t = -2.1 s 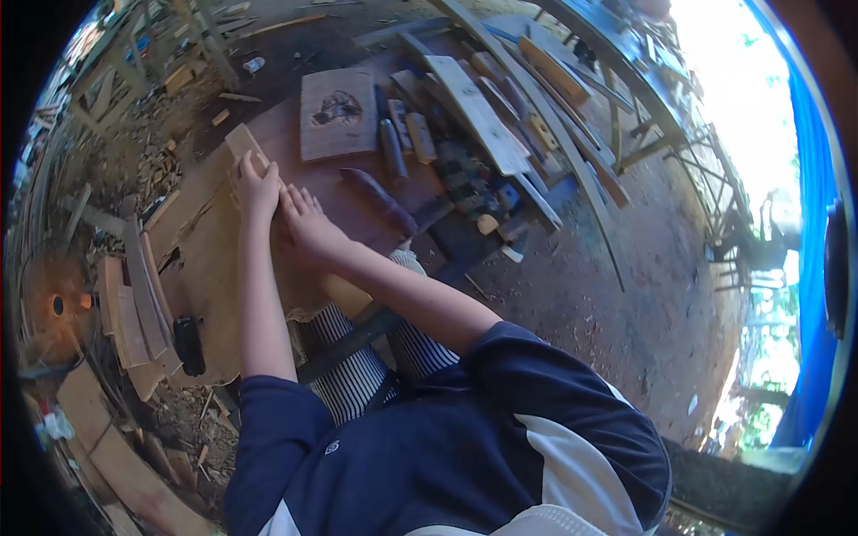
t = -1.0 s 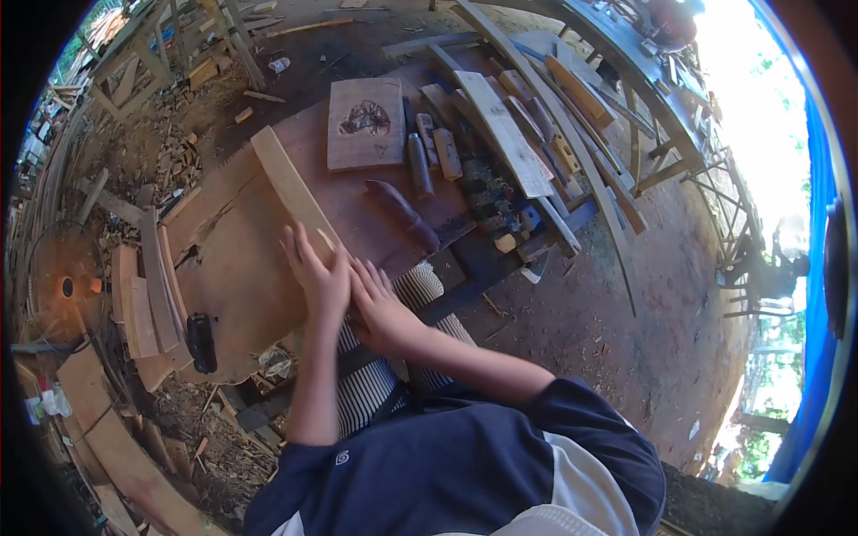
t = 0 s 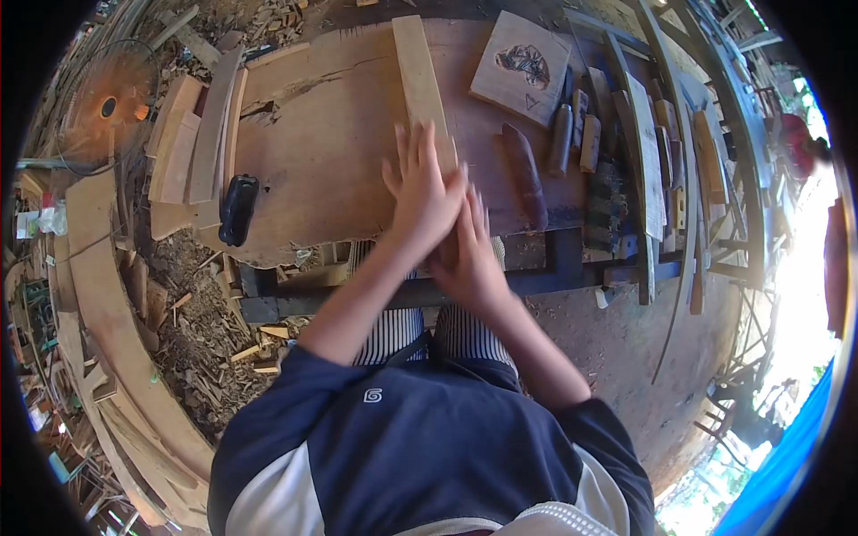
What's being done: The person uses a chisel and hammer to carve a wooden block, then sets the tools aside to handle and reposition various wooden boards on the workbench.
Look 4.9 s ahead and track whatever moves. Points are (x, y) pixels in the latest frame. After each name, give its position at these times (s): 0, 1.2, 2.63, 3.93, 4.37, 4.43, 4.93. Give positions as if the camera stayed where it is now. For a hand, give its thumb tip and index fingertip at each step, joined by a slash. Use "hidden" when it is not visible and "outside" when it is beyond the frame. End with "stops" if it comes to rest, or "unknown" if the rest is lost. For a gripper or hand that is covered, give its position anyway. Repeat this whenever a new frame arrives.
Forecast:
small dark wooden hand plane: (450, 239) (414, 91) hidden (438, 243) (420, 149) (418, 136) (413, 90)
left hand: (462, 165)/(426, 119) (440, 46)/(410, 15) unknown
right hand: (431, 253)/(467, 188) (405, 110)/(442, 61) unknown

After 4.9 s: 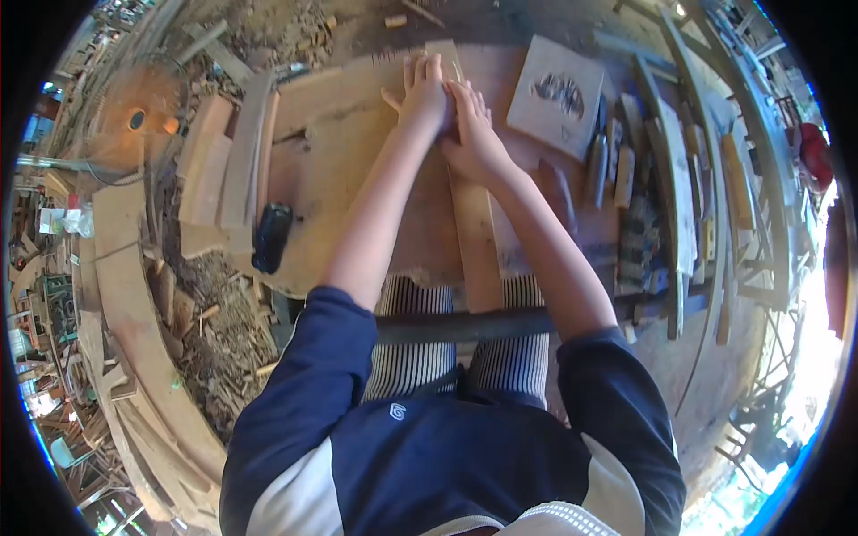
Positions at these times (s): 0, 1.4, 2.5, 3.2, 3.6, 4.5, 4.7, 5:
small dark wooden hand plane: (449, 123) (474, 235) (447, 112) (448, 88) (483, 286) (483, 279) (454, 102) (474, 177)
left hand: (461, 88)/(433, 57) (476, 174)/(451, 135) (467, 77)/(434, 45) (461, 53)/(437, 26) (505, 226)/(468, 176) (493, 214)/(467, 166) (465, 66)/(441, 38) (479, 124)/(456, 85)
right hand: (445, 144)/(450, 86) (472, 249)/(479, 183) (446, 132)/(465, 79) (440, 105)/(473, 56) (482, 298)/(501, 241) (476, 291)/(501, 231) (446, 119)/(473, 68) (464, 188)/(486, 133)

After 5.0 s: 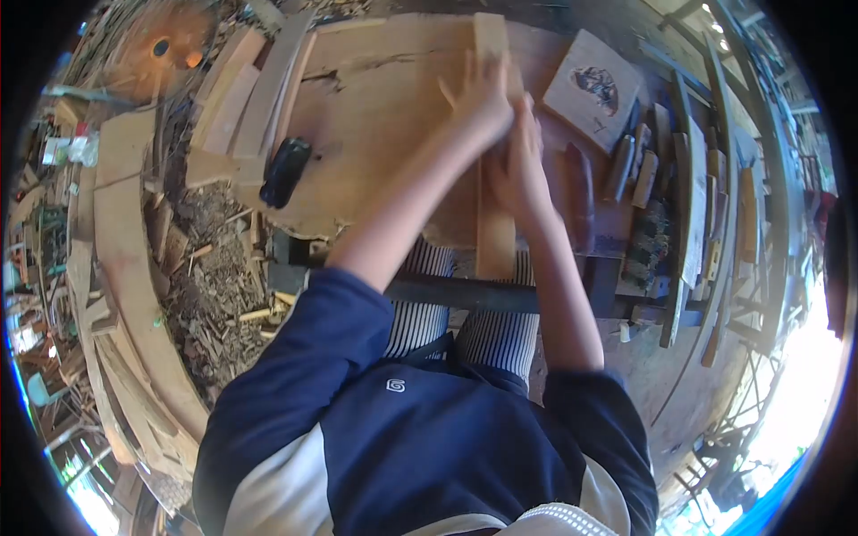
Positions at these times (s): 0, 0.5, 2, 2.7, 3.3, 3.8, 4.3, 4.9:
small dark wooden hand plane: (504, 145) (494, 72) (498, 120) (495, 201) (478, 276) (488, 72) (482, 203) (481, 262)
left hand: (518, 97)/(501, 55) (511, 35)/(485, 7) (521, 74)/(497, 34) (517, 137)/(497, 90) (508, 219)/(485, 161) (514, 39)/(492, 4) (516, 129)/(490, 78) (518, 205)/(495, 146)
right hand: (494, 152)/(526, 104) (484, 78)/(514, 37) (494, 128)/(529, 80) (492, 209)/(530, 151) (481, 290)/(509, 238) (488, 89)/(526, 46) (485, 219)/(523, 163) (483, 277)/(520, 224)

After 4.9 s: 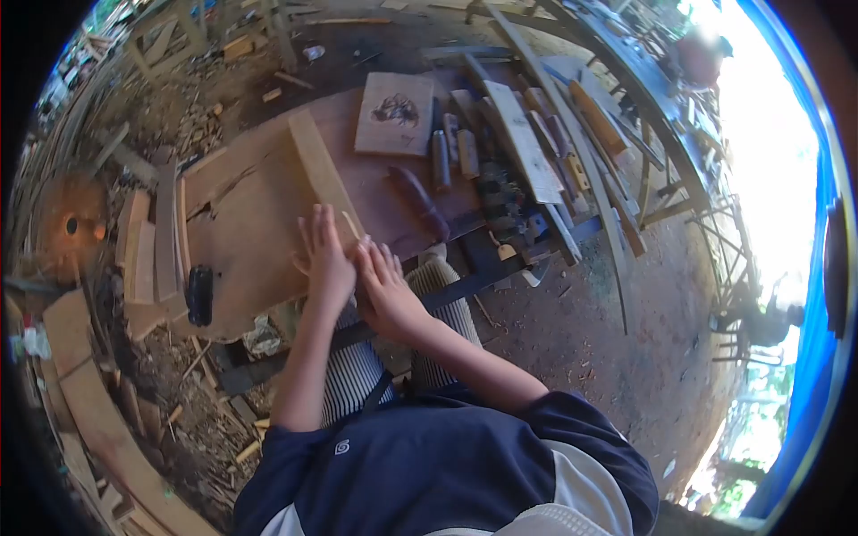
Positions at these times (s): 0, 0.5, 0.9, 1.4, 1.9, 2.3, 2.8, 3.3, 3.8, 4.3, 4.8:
small dark wooden hand plane: (358, 288) (312, 174) (376, 300) (329, 193) (323, 177) (362, 262) (313, 148) (376, 295) (337, 201) (322, 176) (377, 312)
left hand: (363, 233)/(325, 201) (320, 141)/(296, 118) unknown
right hand: (367, 299)/(365, 244) (314, 196)/(322, 142) (377, 308)/(380, 259) (327, 214)/(332, 161) (316, 200)/(326, 145) (362, 278)/(359, 219) (306, 164)/(317, 115) (374, 304)/(374, 249) (331, 217)/(342, 160) (321, 188)/(325, 138) (378, 318)/(373, 267)

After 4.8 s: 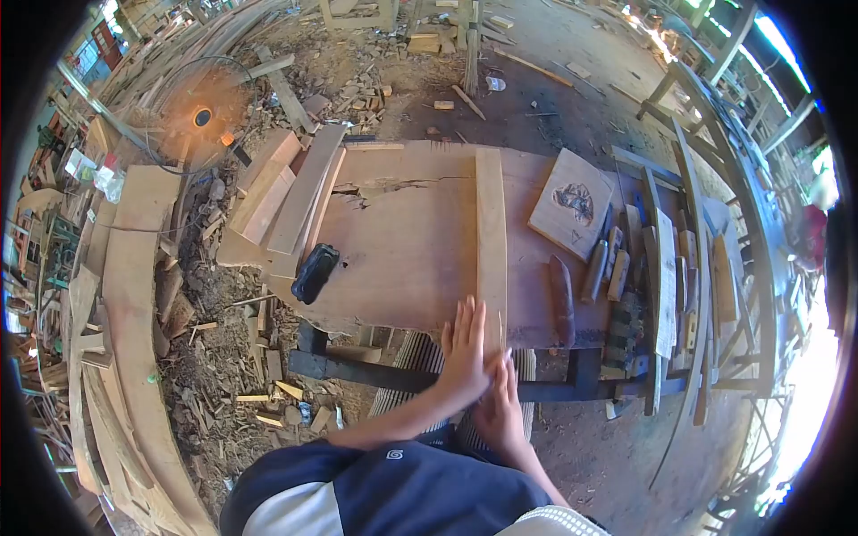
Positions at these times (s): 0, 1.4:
small dark wooden hand plane: (488, 389) (501, 286)
left hand: (508, 341)/(479, 293) (510, 251)/(492, 208)
right hand: (482, 391)/(508, 351) (491, 299)/(518, 256)

